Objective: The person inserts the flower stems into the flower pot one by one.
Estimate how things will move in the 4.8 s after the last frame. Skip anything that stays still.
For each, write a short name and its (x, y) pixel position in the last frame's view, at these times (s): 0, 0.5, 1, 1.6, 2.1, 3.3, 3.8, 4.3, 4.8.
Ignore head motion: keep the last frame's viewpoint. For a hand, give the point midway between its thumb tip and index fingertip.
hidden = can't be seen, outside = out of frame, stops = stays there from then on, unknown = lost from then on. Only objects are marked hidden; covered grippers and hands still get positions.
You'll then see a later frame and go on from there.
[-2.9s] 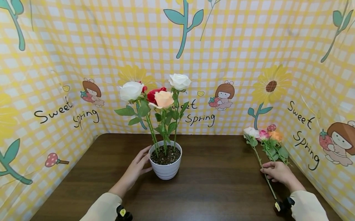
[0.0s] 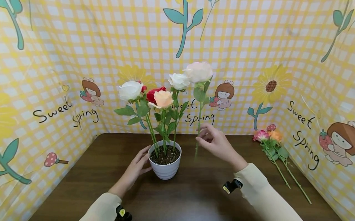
pale pink rose: (201, 104) (176, 102) (164, 106) (160, 113) (159, 117) (157, 119) (156, 121) (160, 121) (155, 120)
right hand: (191, 135) (170, 133) (158, 133) (156, 136) (156, 139) (152, 144) (153, 144) stops

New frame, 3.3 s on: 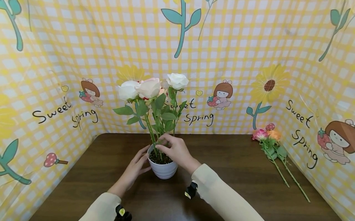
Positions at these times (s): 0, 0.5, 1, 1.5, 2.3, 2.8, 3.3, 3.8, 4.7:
right hand: (151, 143) (152, 144) (154, 147) (152, 146) (154, 147) (151, 147) (153, 146) (162, 147) (208, 144)

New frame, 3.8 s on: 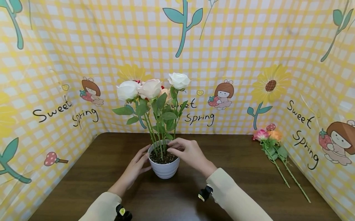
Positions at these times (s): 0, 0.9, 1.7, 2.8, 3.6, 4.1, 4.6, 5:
bright pink rose: (270, 152) (270, 152) (270, 152) (269, 152) (270, 148) (267, 141) (259, 131) (243, 124)
right hand: (163, 147) (209, 144) (262, 153) (266, 164) (267, 161) (262, 156) (250, 150) (235, 144)

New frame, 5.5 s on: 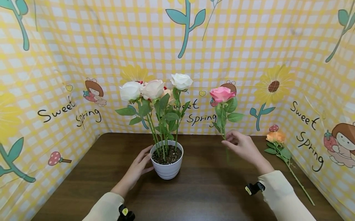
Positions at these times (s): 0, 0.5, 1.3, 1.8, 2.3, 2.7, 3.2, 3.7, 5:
bright pink rose: (223, 118) (205, 114) (185, 111) (177, 116) (174, 120) (171, 122) (170, 124) (174, 125) (168, 129)
right hand: (217, 140) (199, 137) (176, 134) (168, 137) (166, 141) (166, 143) (166, 146) (167, 148) (165, 150)

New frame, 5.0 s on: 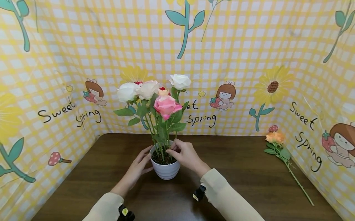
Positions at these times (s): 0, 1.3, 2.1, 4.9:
right hand: (164, 151) (168, 149) (210, 148) (278, 172)

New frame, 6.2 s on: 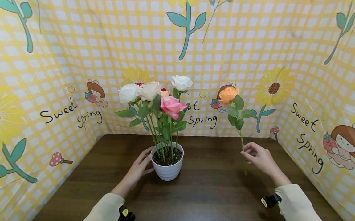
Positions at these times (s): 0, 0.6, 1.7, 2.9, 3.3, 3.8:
orange rose: (238, 125) (216, 115) (190, 107) (184, 115) (183, 117) (176, 120)
right hand: (235, 151) (210, 144) (178, 132) (172, 138) (171, 139) (171, 142)

